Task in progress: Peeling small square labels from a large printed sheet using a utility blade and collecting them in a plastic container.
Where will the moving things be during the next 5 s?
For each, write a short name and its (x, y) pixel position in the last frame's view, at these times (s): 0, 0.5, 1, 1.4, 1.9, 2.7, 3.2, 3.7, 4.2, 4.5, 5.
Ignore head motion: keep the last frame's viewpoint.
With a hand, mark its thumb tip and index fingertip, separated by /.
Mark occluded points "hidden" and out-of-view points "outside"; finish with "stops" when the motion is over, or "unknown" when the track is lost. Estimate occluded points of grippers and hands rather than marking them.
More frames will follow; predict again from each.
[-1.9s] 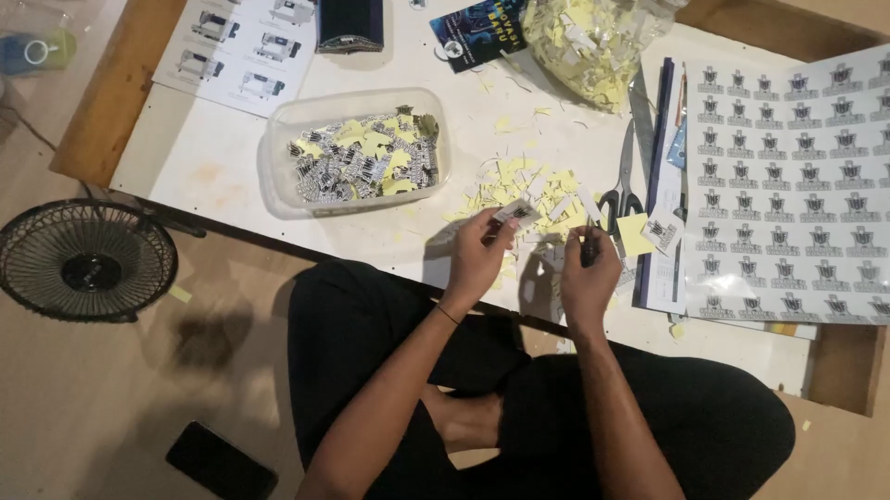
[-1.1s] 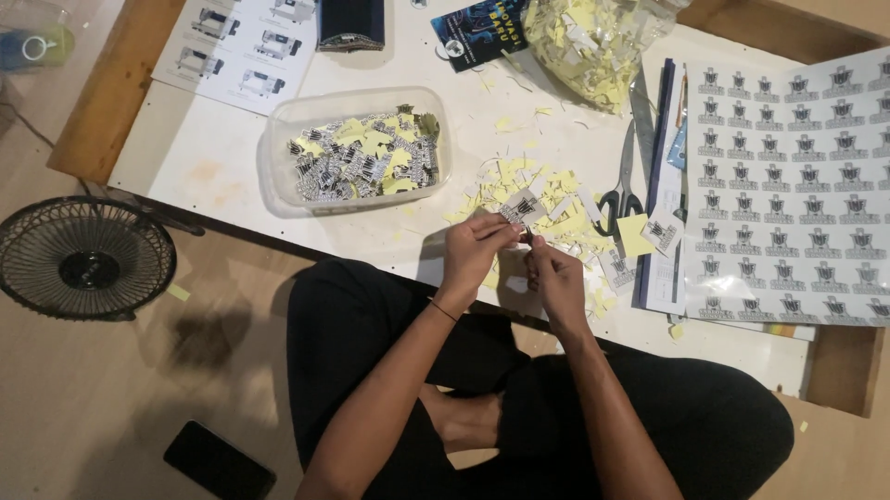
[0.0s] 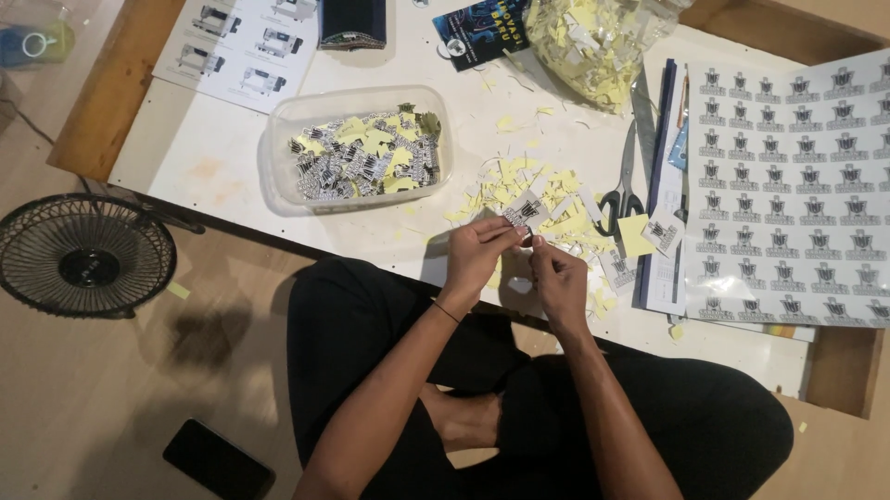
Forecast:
small printed square label: (527, 212) (527, 214) (530, 217) (531, 220) (522, 216) (515, 215) (531, 230) (531, 241) (522, 227) stops
small black cutting snips: (530, 242) (530, 242) (529, 244) (529, 244) (529, 241) (528, 247) (560, 250) (562, 240) (542, 255) (537, 249) (536, 247)
left hand: (523, 233)/(514, 224) (525, 237)/(515, 227) (522, 240)/(515, 227) (522, 233)/(520, 233) (519, 224)/(516, 233) (510, 224)/(509, 230) (525, 235)/(523, 226) (531, 254)/(530, 236) (526, 240)/(519, 225) stops
right hand: (541, 236)/(522, 256) (538, 235)/(526, 273) (536, 235)/(523, 271) (534, 238)/(520, 270) (540, 233)/(522, 268) (538, 241)/(522, 264) (535, 243)/(536, 249) (547, 242)/(544, 250) (552, 234)/(544, 268) (549, 237)/(544, 275) (548, 239)/(534, 274)

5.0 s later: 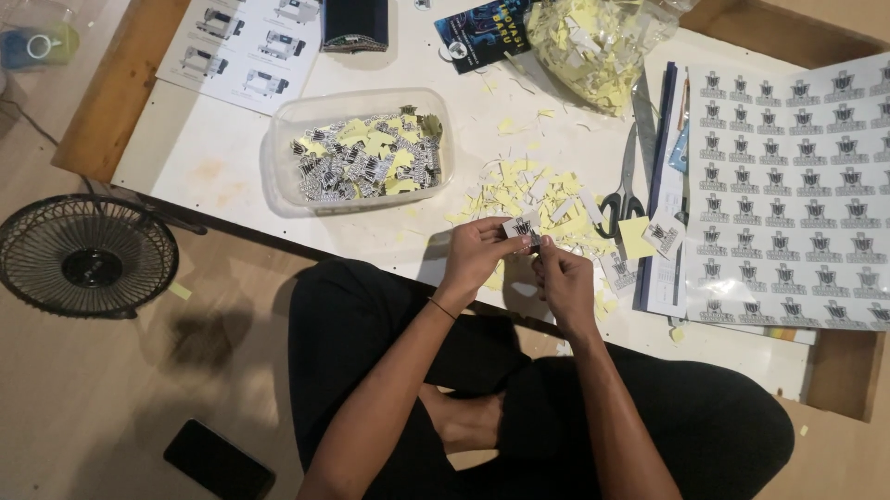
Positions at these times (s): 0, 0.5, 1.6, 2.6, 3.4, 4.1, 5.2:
small black cutting snips: (537, 249) (536, 248) (557, 243) (540, 246) (540, 245) (537, 247) (541, 255)
left hand: (529, 241)/(516, 225) (529, 245)/(515, 225) (528, 235)/(523, 222) (523, 232)/(519, 219) (525, 234)/(521, 221) (519, 226)/(516, 216) (529, 236)/(524, 221)
right hand: (548, 240)/(534, 275) (546, 239)/(534, 278) (546, 242)/(537, 253) (549, 238)/(534, 277) stops

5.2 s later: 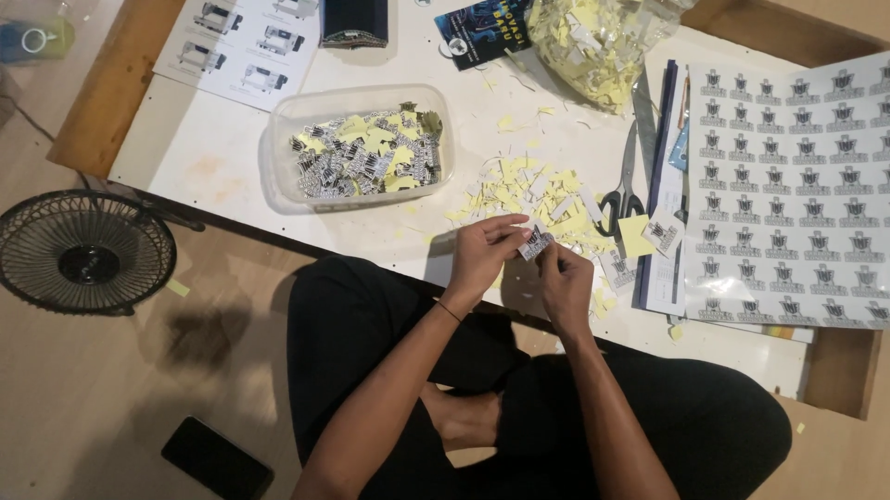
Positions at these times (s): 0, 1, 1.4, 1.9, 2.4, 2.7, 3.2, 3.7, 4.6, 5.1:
small printed square label: (533, 239) (524, 242) (515, 231) (509, 216) (511, 219) (512, 220) (514, 220) (508, 219) (514, 218) (515, 220)
small black cutting snips: (544, 253) (571, 253) (551, 252) (573, 253) (525, 240) (524, 239) stops
left hand: (532, 234)/(527, 219) (517, 230)/(525, 223) (532, 235)/(520, 218) (515, 225)/(507, 224) (523, 225)/(512, 230) (525, 225)/(516, 230) (525, 226)/(516, 224) (515, 224)/(508, 222) stops
right hand: (553, 241)/(539, 278) (562, 233)/(546, 236) (532, 247)/(533, 243) (554, 248)/(554, 238) (536, 238)/(519, 267) (537, 238)/(517, 259) (534, 238)/(520, 266) (528, 238)/(513, 261) stops

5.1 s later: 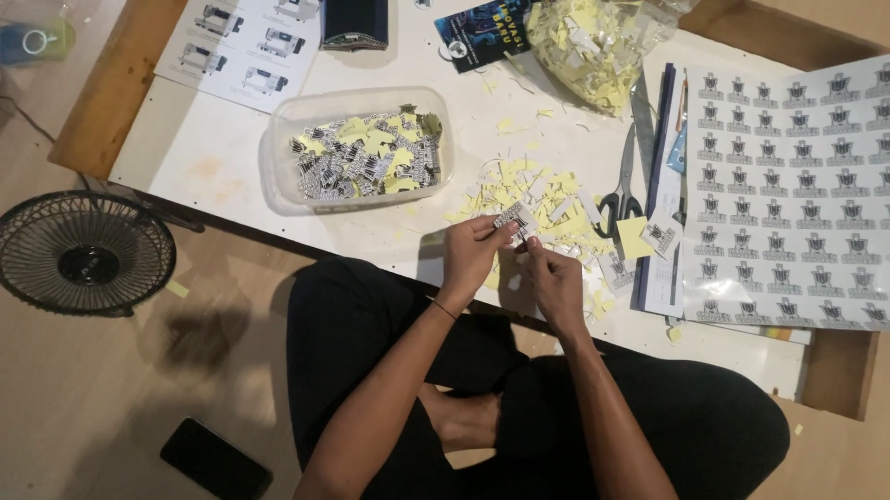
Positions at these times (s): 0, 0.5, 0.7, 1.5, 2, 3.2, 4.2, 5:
small printed square label: (516, 221) (517, 217) (516, 222) (517, 227) (516, 227) (522, 233) (524, 214) (536, 224)
small black cutting snips: (523, 247) (525, 251) (531, 249) (528, 249) (528, 253) (553, 251) (545, 245) (531, 248)
right hand: (532, 238)/(514, 267) (530, 240)/(520, 274) (539, 238)/(529, 282) (535, 236)/(534, 287) (533, 239)/(535, 289) (530, 246)/(533, 242) (562, 235)/(529, 248) (541, 237)/(531, 285)

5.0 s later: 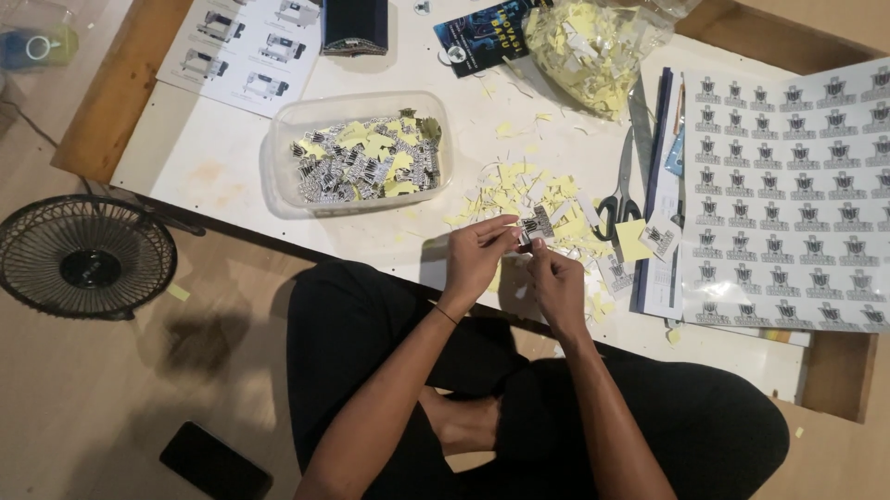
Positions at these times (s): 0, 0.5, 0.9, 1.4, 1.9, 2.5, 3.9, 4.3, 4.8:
small printed square label: (534, 225) (533, 223) (542, 231) (533, 235) (522, 225) (522, 227) (522, 228) stops
small black cutting snips: (528, 249) (527, 251) (563, 254) (561, 250) (530, 250) stops
left hand: (518, 233)/(516, 218) (517, 231)/(515, 218) (527, 244)/(524, 225) (528, 248)/(525, 234) (520, 235)/(509, 225) (522, 235)/(512, 227) (524, 235)/(519, 220) (521, 235)/(518, 235) (516, 233)/(511, 233)
right hand: (539, 237)/(530, 285) (535, 239)/(520, 267) (545, 242)/(541, 242) (542, 242)/(538, 241) (544, 238)/(524, 264) (537, 235)/(529, 283) stops

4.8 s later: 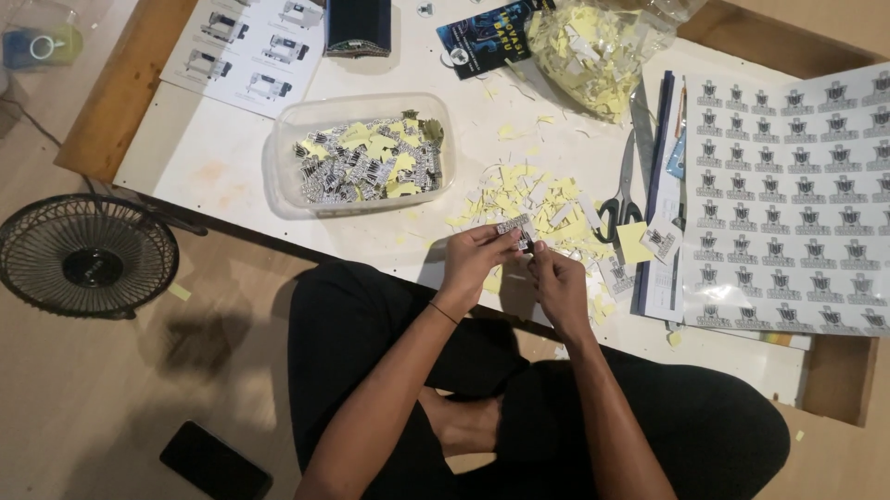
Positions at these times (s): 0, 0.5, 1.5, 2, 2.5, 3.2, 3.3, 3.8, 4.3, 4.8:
left hand: (517, 234)/(512, 234) (518, 235)/(512, 235) (527, 237)/(522, 239) (527, 239)/(522, 240) (528, 239)/(522, 241) (511, 229)/(502, 219) stops
right hand: (543, 241)/(537, 283) (541, 241)/(537, 285) (542, 242)/(534, 284) (541, 244)/(533, 285) (538, 242)/(534, 284) (537, 239)/(523, 264) (535, 234)/(519, 269) (535, 242)/(519, 272) (533, 240)/(525, 284) (540, 241)/(528, 278)

